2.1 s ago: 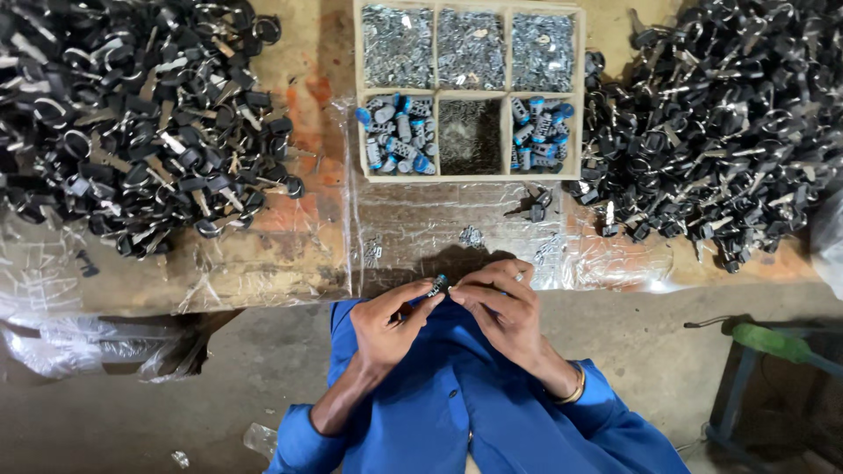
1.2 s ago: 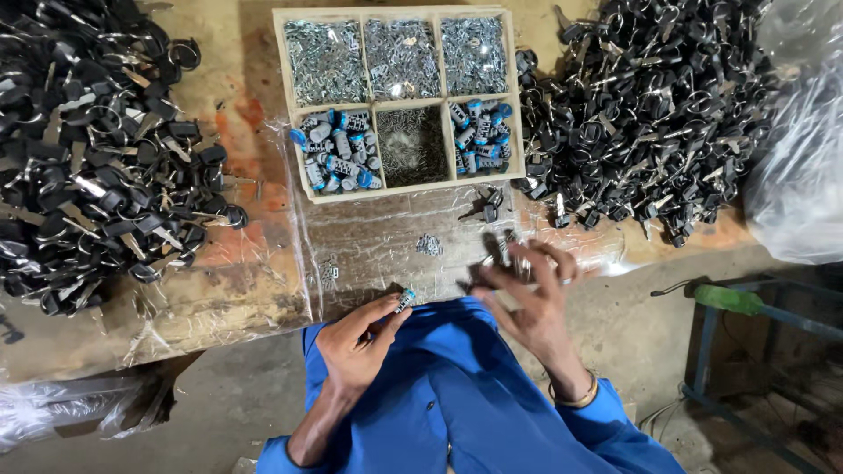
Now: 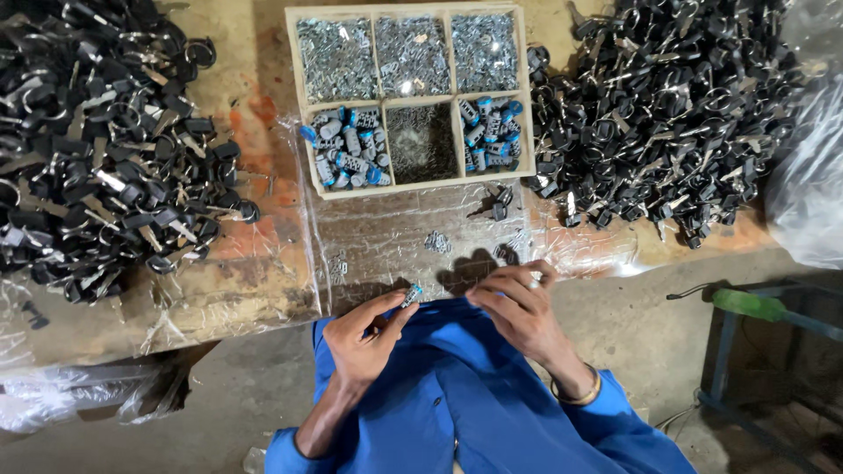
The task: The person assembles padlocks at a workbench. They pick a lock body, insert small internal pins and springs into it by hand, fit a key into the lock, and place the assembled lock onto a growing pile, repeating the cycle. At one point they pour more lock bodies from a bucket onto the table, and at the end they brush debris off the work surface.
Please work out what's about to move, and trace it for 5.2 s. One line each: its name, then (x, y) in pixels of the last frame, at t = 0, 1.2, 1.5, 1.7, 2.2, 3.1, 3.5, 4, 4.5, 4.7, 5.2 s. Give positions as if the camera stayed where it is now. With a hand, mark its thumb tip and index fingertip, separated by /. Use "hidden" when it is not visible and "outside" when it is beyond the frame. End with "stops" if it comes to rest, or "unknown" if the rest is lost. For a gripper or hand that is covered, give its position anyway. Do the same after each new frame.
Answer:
grey lock cylinder with blue cap: (412, 294) (409, 305) (409, 306) (407, 305) (406, 302) (392, 297) (399, 293) (410, 296) (416, 302) (410, 299) (406, 295)
black-headed keys on a ring: (498, 203) (498, 203) (498, 203) (498, 203) (498, 203) (498, 203) (498, 203) (498, 203) (473, 236) (533, 311) (449, 284)
left hand: (410, 311)/(397, 296) (404, 321)/(395, 309) (407, 324)/(397, 309) (406, 322)/(395, 307) (402, 317)/(394, 303) (391, 313)/(380, 300) (399, 309)/(386, 296) (402, 315)/(400, 305) (413, 307)/(410, 296) (406, 302)/(405, 292) (402, 301)/(398, 290)
right hand: (473, 303)/(469, 293) (411, 322)/(417, 296) (426, 324)/(429, 292) (442, 320)/(434, 303) (417, 315)/(409, 303) (435, 316)/(416, 305) (415, 304)/(410, 298) (416, 315)/(413, 280) (484, 248)/(495, 230) (487, 281)/(494, 270) (444, 288)/(443, 280)

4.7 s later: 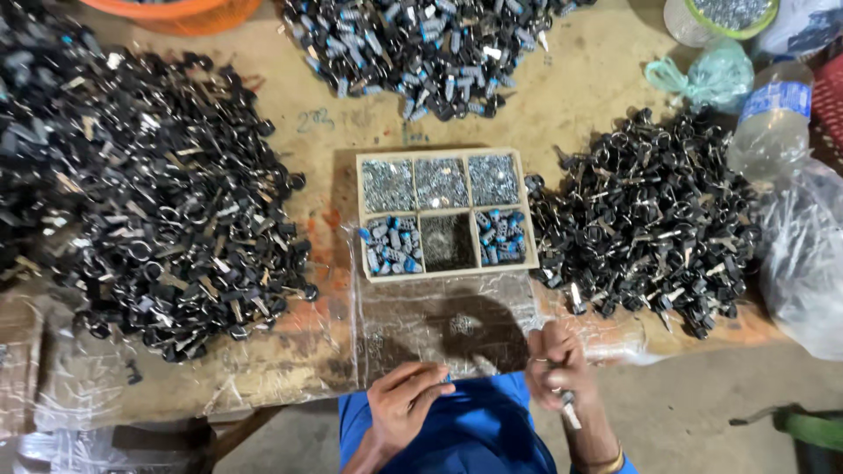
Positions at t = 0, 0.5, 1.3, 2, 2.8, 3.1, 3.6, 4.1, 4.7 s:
black-headed keys on a ring: (564, 395) (483, 368) hidden hidden hidden hidden hidden hidden hidden
grey lock cylinder with blue cap: hidden hidden hidden hidden (491, 234) (436, 235) (435, 234) (442, 238) (441, 242)
black-headed keys on a ring: hidden hidden hidden (594, 282) hidden hidden (490, 283) stops
left hand: (441, 382)/(441, 370) (438, 381)/(434, 369) (460, 405)/(446, 384) (464, 276)/(465, 262) (495, 247)/(488, 234) (443, 245)/(441, 224) (434, 243)/(430, 222) (435, 249)/(435, 230) (436, 253)/(433, 239)
right hand: (517, 362)/(523, 353) (477, 371)/(476, 361) (526, 254)/(534, 237) (592, 272)/(601, 266) (507, 301)/(518, 289) (489, 272)/(490, 263) (464, 242)/(464, 236) (457, 235)/(453, 225) (458, 246)/(451, 235)

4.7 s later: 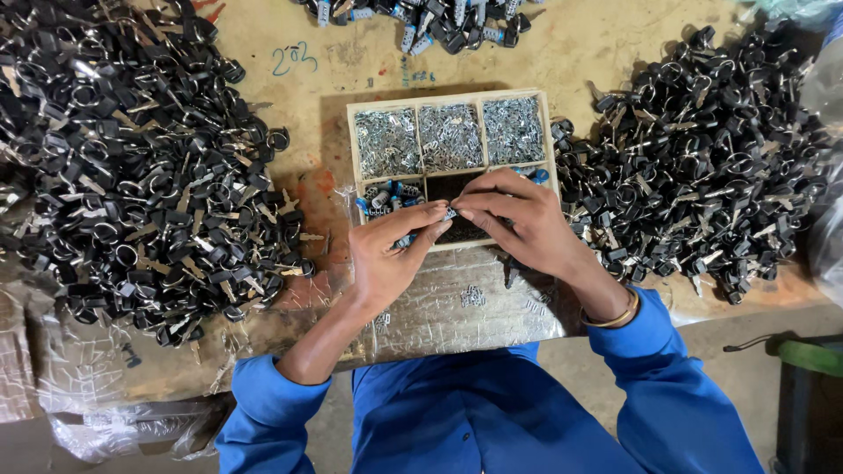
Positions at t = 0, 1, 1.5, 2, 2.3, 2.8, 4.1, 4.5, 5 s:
right hand: (467, 217)/(459, 204) (463, 216)/(452, 202) (462, 212)/(457, 202) (460, 210)/(458, 201) (475, 192)/(477, 184) (464, 205)/(466, 193) (458, 217)/(454, 204) (457, 218)/(462, 207) (464, 209)/(456, 195)

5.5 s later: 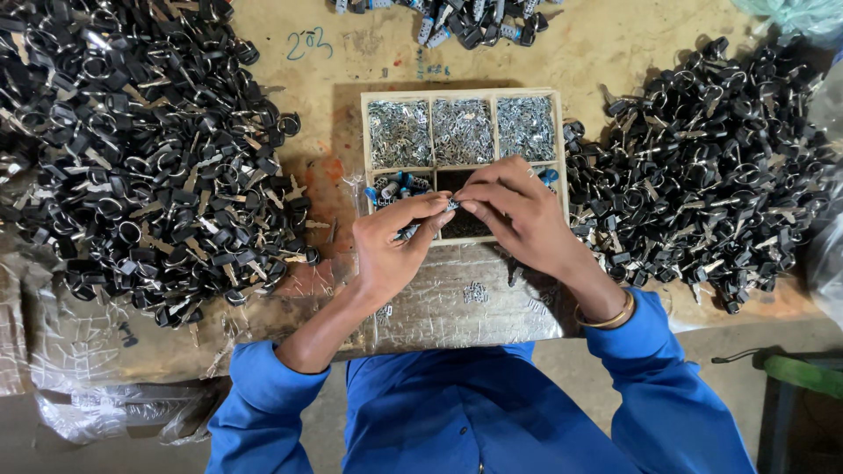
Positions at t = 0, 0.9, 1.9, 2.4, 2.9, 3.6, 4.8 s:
left hand: (444, 213)/(440, 199) (449, 219)/(445, 204) (449, 217)/(444, 204) (448, 219)/(442, 205) (446, 218)/(442, 204) (435, 212)/(425, 204) (443, 225)/(429, 221)
right hand: (468, 209)/(465, 195) (469, 205)/(468, 193) (479, 201)/(476, 189) (467, 212)/(462, 199) (475, 205)/(464, 184) (434, 227)/(441, 214) (445, 230)/(453, 223)

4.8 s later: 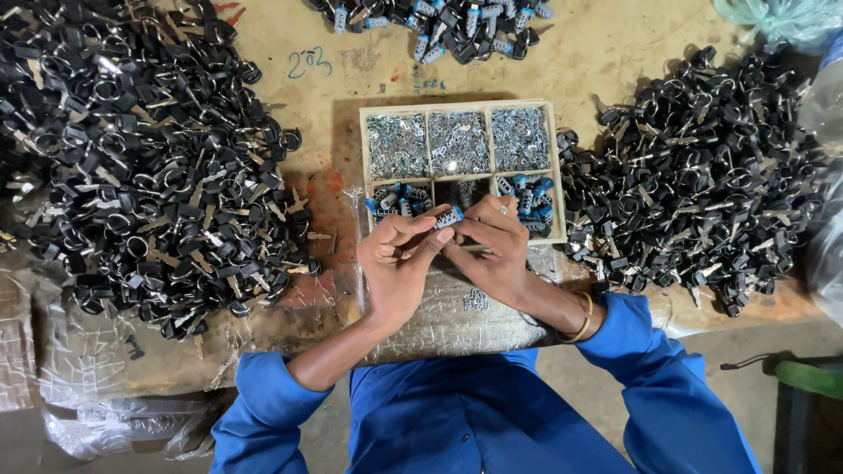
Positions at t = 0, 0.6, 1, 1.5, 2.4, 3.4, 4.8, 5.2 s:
grey lock cylinder with blue cap: (448, 217) (454, 222) (453, 221) (454, 222) (422, 194) (449, 221) stops
left hand: (442, 235)/(428, 231) (448, 240)/(435, 236) (446, 238)/(435, 232) (447, 238)/(436, 232) (416, 211)/(404, 199) (446, 230)/(444, 212) (442, 227)/(443, 218) (439, 228)/(441, 219)
right hand: (444, 239)/(452, 232) (449, 240)/(460, 232) (447, 235)/(463, 229) (452, 232)/(461, 208) (471, 231)/(475, 220) (464, 230)/(460, 215) (469, 217)/(470, 208) (460, 219)/(451, 209)

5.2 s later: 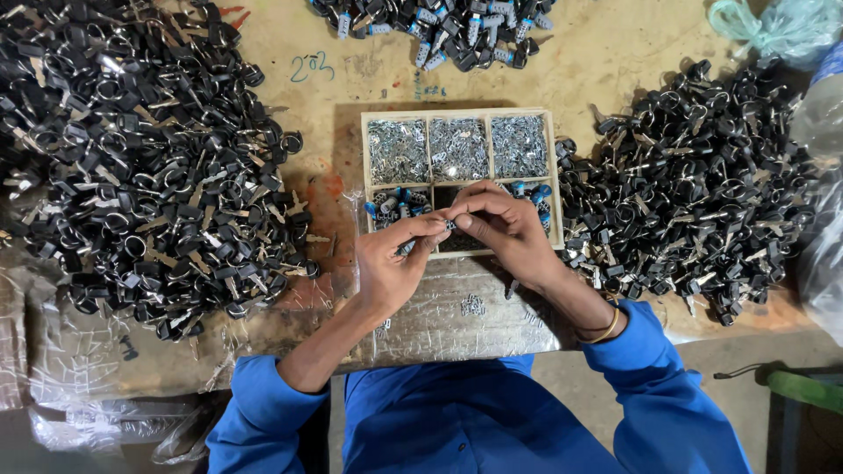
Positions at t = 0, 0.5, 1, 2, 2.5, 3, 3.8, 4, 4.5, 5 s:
grey lock cylinder with blue cap: (448, 225) (453, 228) (532, 378) (494, 353) (490, 360) (495, 369) (426, 261) (439, 230) (445, 216) (454, 229)
left hand: (438, 233)/(440, 224) (439, 243)/(439, 234) (346, 212)/(348, 210) (490, 189)/(477, 189) (475, 186)/(478, 168) (499, 319)/(498, 299) (419, 278)/(416, 260) (429, 244)/(428, 221) (438, 229)/(439, 208) (446, 237)/(445, 219)
right hand: (459, 225)/(450, 215) (467, 229)/(467, 214) (508, 196)/(514, 185) (558, 147)/(564, 139) (549, 151)/(558, 146) (507, 190)/(503, 178) (477, 218)/(478, 206) (465, 229)/(466, 218) (477, 210)/(484, 202) (468, 226)/(462, 219)

